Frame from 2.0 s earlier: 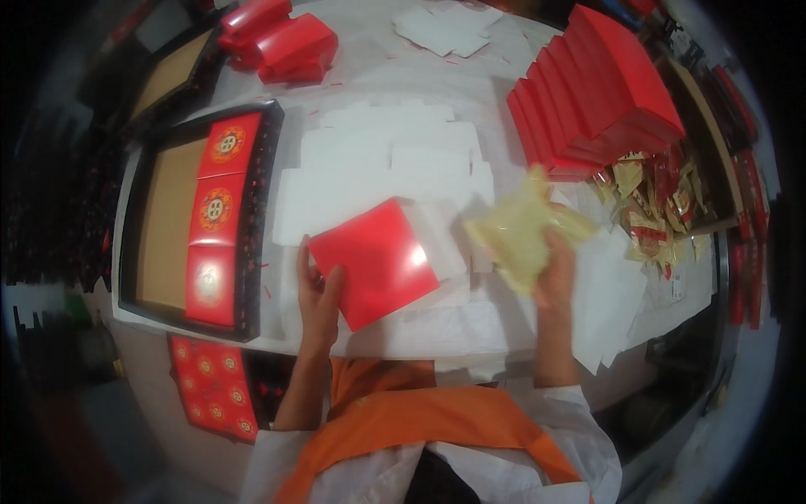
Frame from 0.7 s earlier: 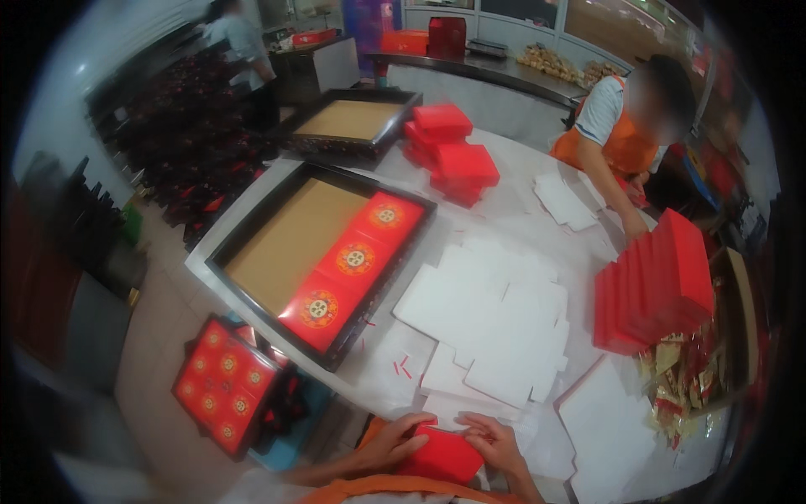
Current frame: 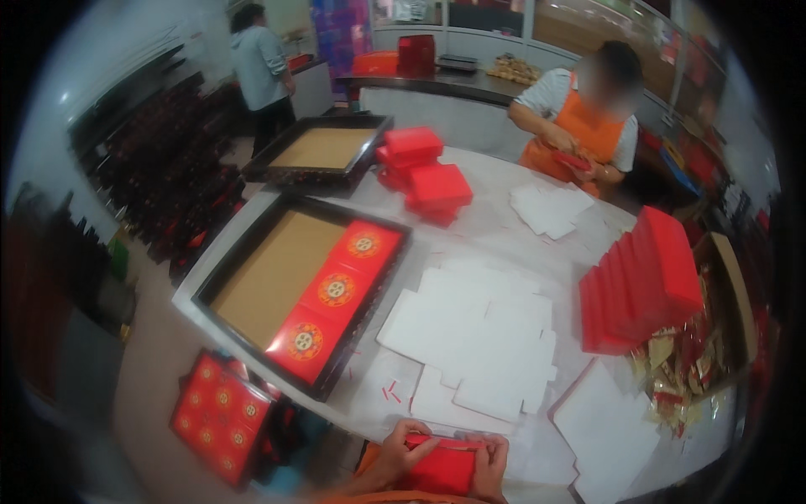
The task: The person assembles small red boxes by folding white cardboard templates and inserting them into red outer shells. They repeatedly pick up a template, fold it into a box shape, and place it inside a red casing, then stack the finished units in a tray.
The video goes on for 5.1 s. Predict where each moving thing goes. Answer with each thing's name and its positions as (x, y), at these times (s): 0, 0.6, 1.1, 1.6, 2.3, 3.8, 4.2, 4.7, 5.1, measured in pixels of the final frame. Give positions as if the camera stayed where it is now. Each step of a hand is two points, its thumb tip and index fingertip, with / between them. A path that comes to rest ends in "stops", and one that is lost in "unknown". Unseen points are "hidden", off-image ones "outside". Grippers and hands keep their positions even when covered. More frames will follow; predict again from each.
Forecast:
square red box with emblem: (441, 466) (435, 465) (435, 463) (437, 467) (458, 441) (461, 342) (453, 347) stops
long red box with emblem: (644, 277) (644, 277) (644, 277) (644, 277) (644, 277) (644, 277) (648, 303) (607, 346) (521, 376)
long red box with emblem: (671, 258) (671, 258) (671, 258) (671, 258) (671, 258) (671, 258) (664, 261) (640, 352) (557, 376)
left hand: (433, 440)/(428, 433) (424, 437)/(424, 434) (418, 437)/(423, 432) (417, 444)/(419, 444) (423, 444)/(451, 444) (509, 387)/(519, 336) (645, 264)/(631, 270) (589, 366)/(586, 346) (507, 415)/(500, 370)
right hand: (480, 447)/(475, 441) (466, 442)/(463, 439) (467, 443)/(463, 440) (467, 448)/(463, 448) (511, 403)/(506, 406) (723, 319)/(720, 308) (696, 285)/(685, 274) (622, 382)/(616, 365) (548, 410)/(533, 396)

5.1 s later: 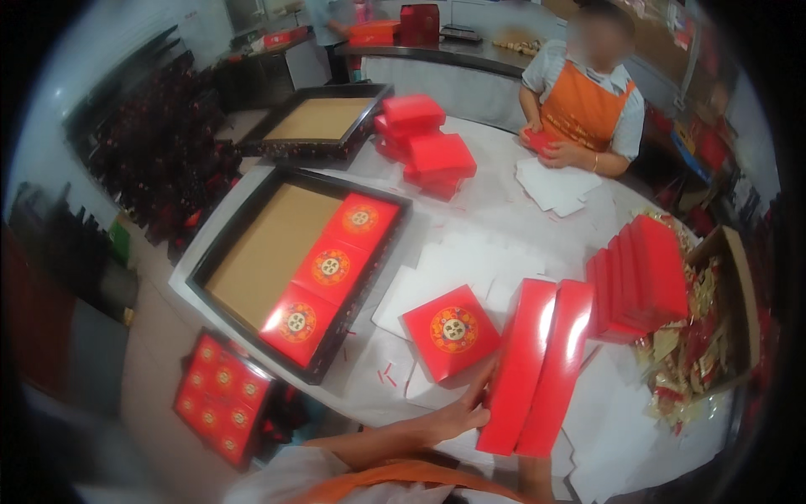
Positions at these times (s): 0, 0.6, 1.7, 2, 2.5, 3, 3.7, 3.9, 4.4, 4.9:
long red box with emblem: (519, 365) (493, 362) (312, 215) stops
long red box with emblem: (557, 368) (535, 363) (533, 350) (531, 328) (479, 350) (278, 249) (259, 273) (259, 281) (244, 277) (250, 278)
left hand: (502, 411)/(498, 357) (472, 418)/(477, 361) (305, 238)/(300, 221) (348, 269)/(341, 248) (452, 416)/(472, 380) (280, 323)/(256, 259) (265, 309)/(249, 275) (264, 315)/(254, 290) (279, 241)/(277, 232) (318, 254)/(301, 229)
right hand: (546, 402)/(532, 385) (527, 394)/(513, 381) (537, 385)/(520, 370) (534, 358)/(512, 348) (506, 362)/(491, 344) (514, 327)/(517, 307) (509, 327)/(509, 309) (507, 328)/(507, 311) (495, 326)/(492, 316) (494, 332)/(492, 318)

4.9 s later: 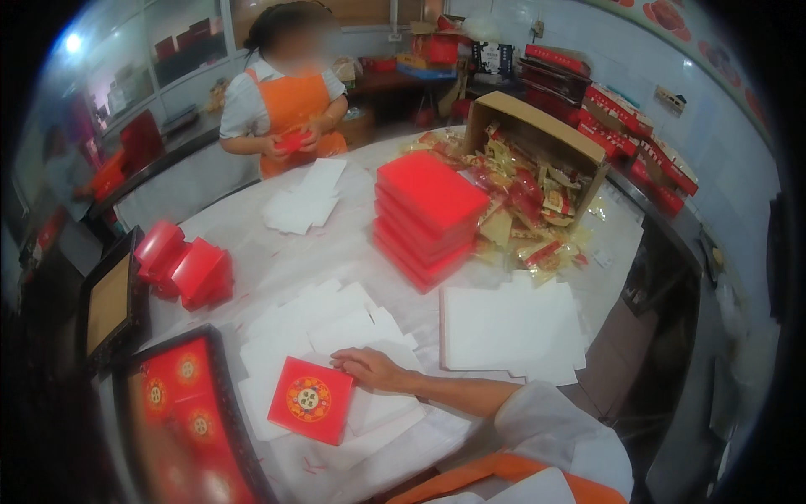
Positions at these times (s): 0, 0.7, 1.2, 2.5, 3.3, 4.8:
square red box with emblem: (310, 399) (295, 395) (220, 395) (138, 385) (128, 394) (128, 394)
left hand: (184, 423)/(160, 414) (307, 422)/(264, 418) (221, 422)/(213, 406) (145, 401)/(136, 405) (285, 422)/(251, 413) (224, 422)/(221, 410)
right hand: (347, 365)/(337, 355) (337, 379)/(320, 351) (255, 363)/(243, 346) (259, 360)/(249, 347) (390, 319)/(383, 298) (423, 327)/(419, 309)

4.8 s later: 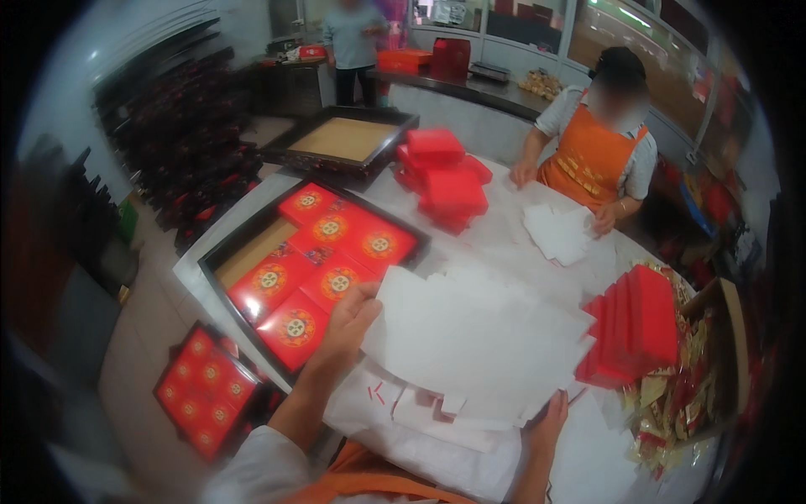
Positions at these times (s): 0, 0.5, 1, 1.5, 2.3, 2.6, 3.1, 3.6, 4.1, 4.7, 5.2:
red and white foldable box blank: (476, 346) (471, 384) (460, 421) (439, 445) (432, 454) stops
left hand: (382, 303)/(388, 293) (370, 364)/(377, 354) (442, 406)/(443, 395) (433, 431)/(426, 422) (431, 443)/(437, 433) stops
right hand: (550, 397)/(559, 383) (560, 422)/(563, 405) (505, 410)/(506, 393) (480, 422)/(463, 414) (462, 435)/(450, 421) (460, 434)/(450, 421) (460, 432)/(449, 420) (457, 439)/(454, 416) (457, 443)/(455, 418) (462, 438)/(450, 426) (455, 445)/(452, 423)

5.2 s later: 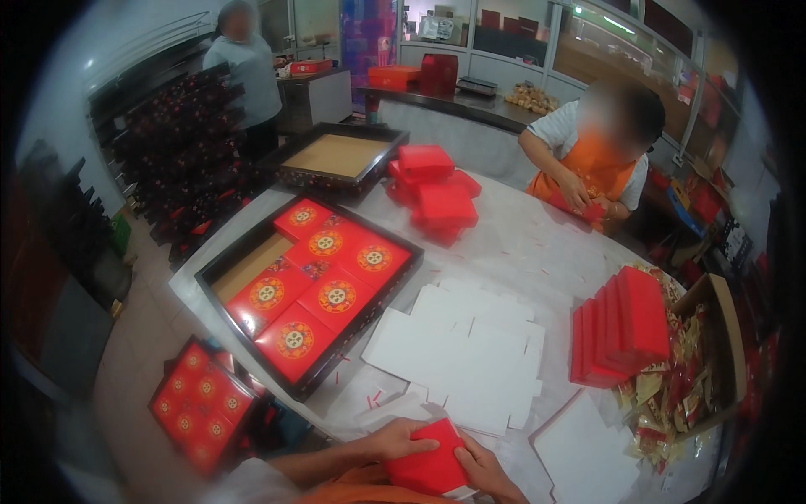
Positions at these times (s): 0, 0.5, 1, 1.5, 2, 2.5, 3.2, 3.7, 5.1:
red and white foldable box blank: (428, 459) (428, 460) (430, 460) (428, 460) (426, 461) (426, 462) (424, 465) (428, 456) (463, 414)
right hand: (457, 449)/(452, 428) (459, 449)/(455, 427) (464, 445)/(451, 435) (459, 448)/(453, 432) (461, 452)/(451, 433) (460, 460)/(453, 435) (460, 464)/(449, 439) (462, 451)/(458, 435) (486, 423)/(513, 388)

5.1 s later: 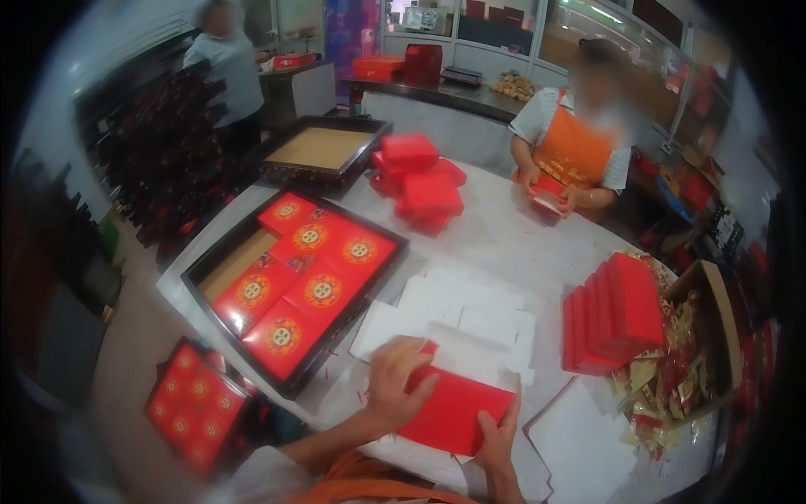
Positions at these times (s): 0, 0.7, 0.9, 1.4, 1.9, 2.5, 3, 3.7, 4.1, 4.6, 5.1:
red and white foldable box blank: (453, 407) (418, 470) (418, 471) (423, 467) (423, 468) (420, 470) (440, 412) (422, 395) (427, 387) (430, 383) (420, 368)
gold foil packet: hidden hidden hidden hidden hidden hidden (652, 419) (652, 419) (643, 417) (606, 402) (491, 351)
left hand: (434, 382)/(424, 357) (393, 446)/(394, 447) (395, 444)/(394, 440) (414, 442)/(412, 433) (409, 444)/(413, 436) (408, 455)/(397, 454) (424, 394)/(416, 355) (397, 368)/(397, 351) (404, 363)/(400, 347) (402, 354)/(390, 335) (379, 349)/(374, 330)
right hand: (477, 415)/(503, 379) (461, 446)/(448, 444) (466, 442)/(454, 442) (458, 443)/(456, 438) (456, 441)/(451, 441) (444, 458)/(443, 456) (543, 396)/(538, 388) (613, 410)/(627, 399) (631, 424)/(653, 411) (615, 408)/(620, 395) (502, 366)/(517, 340)

